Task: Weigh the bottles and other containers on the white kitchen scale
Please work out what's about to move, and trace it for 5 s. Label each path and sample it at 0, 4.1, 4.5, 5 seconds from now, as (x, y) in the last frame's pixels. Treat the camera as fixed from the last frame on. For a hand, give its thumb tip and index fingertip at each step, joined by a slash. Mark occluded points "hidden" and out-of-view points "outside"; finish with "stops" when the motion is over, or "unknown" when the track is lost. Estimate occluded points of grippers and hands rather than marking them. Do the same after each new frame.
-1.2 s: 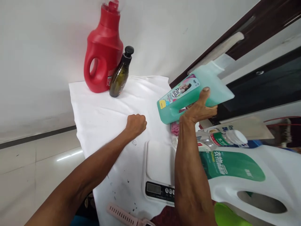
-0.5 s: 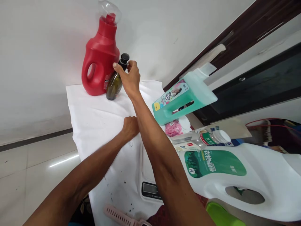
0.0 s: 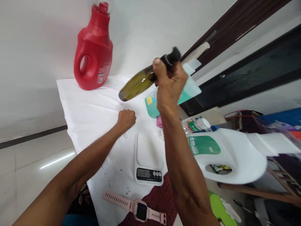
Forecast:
red detergent bottle: (95, 52) (212, 124) (197, 143) (197, 146)

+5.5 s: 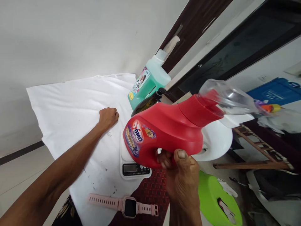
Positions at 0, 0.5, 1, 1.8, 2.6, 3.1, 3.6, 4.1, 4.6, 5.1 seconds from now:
red detergent bottle: (166, 131) (143, 95) (139, 91) (135, 85) (135, 85) (134, 84) (108, 98) (155, 118) (169, 133) (166, 129)
left hand: (115, 113)/(113, 117) (112, 109)/(113, 113) (112, 107)/(113, 113) (113, 107)/(111, 113) (142, 97)/(134, 97) (143, 85)/(136, 99) (105, 98)/(88, 120) (171, 139)/(125, 151) (197, 155)/(144, 149) (160, 142)/(139, 134)
right hand: (179, 147)/(171, 163) (156, 90)/(153, 109) unknown

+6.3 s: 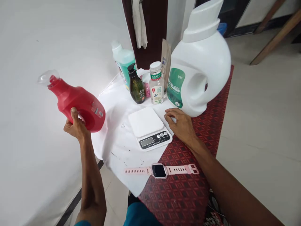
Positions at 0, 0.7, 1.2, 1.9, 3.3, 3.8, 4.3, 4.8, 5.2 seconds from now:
dark olive pump bottle: (136, 87) (136, 87) (136, 87) (133, 91) (144, 108) (99, 94) (98, 86) (93, 82) (93, 82)
green disinfectant bottle: (125, 65) (125, 65) (125, 65) (125, 65) (125, 65) (125, 65) (125, 65) (125, 65) (133, 64)
left hand: (72, 106)/(78, 122) (72, 103)/(76, 113) (137, 83)/(125, 81) (136, 88)/(124, 87) (149, 117)/(136, 110) (105, 98)/(98, 97) (106, 83)/(101, 84) (132, 71)/(124, 73) (134, 63)/(133, 74)

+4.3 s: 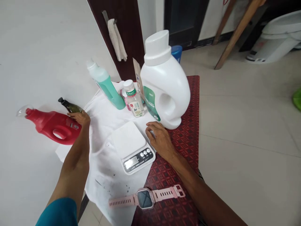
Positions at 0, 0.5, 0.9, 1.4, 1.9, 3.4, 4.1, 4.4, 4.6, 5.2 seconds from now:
green disinfectant bottle: (108, 87) (108, 87) (106, 86) (83, 115) (64, 139) (101, 126) (61, 136) (58, 133) (60, 126) (63, 123)
left hand: (86, 101)/(82, 103) (110, 90)/(103, 91) (110, 83)/(112, 92) (71, 113)/(77, 126) (34, 148)/(55, 160) (80, 138)/(86, 130) (48, 136)/(53, 150) (56, 130)/(58, 133) (55, 122)/(57, 127) (139, 103)/(125, 93)

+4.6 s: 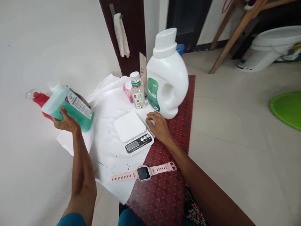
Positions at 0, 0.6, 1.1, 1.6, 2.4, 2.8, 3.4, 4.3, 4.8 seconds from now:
small clear bottle with white cap: (137, 91) (137, 91) (126, 83) (123, 114) (122, 113) (95, 98) (89, 93) stops
pink and teal wet wipes pack: (128, 90) (128, 90) (128, 90) (128, 90) (128, 90) (128, 90) (128, 90) (122, 95) (118, 98)
left hand: (66, 103)/(66, 110) (143, 93)/(131, 84) (137, 85)/(126, 81) (131, 117)/(121, 111) (134, 120)/(122, 113) (103, 98)/(93, 96) (97, 95)/(83, 93) unknown

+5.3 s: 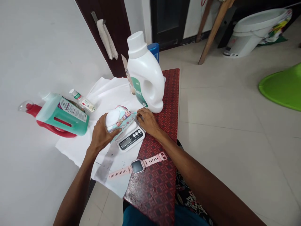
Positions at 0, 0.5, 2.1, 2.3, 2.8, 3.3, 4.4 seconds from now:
pink and teal wet wipes pack: (120, 119) (118, 121) (82, 138) (83, 137) (78, 140) stops
large white detergent jug: (146, 77) (146, 77) (146, 77) (146, 77) (147, 75) (137, 79) (100, 104)
left hand: (120, 130)/(110, 114) (99, 133)/(98, 134) (79, 145)/(71, 136) (87, 137)/(74, 123) (166, 77)/(163, 86) (146, 62)/(141, 77) (95, 108)/(94, 125)

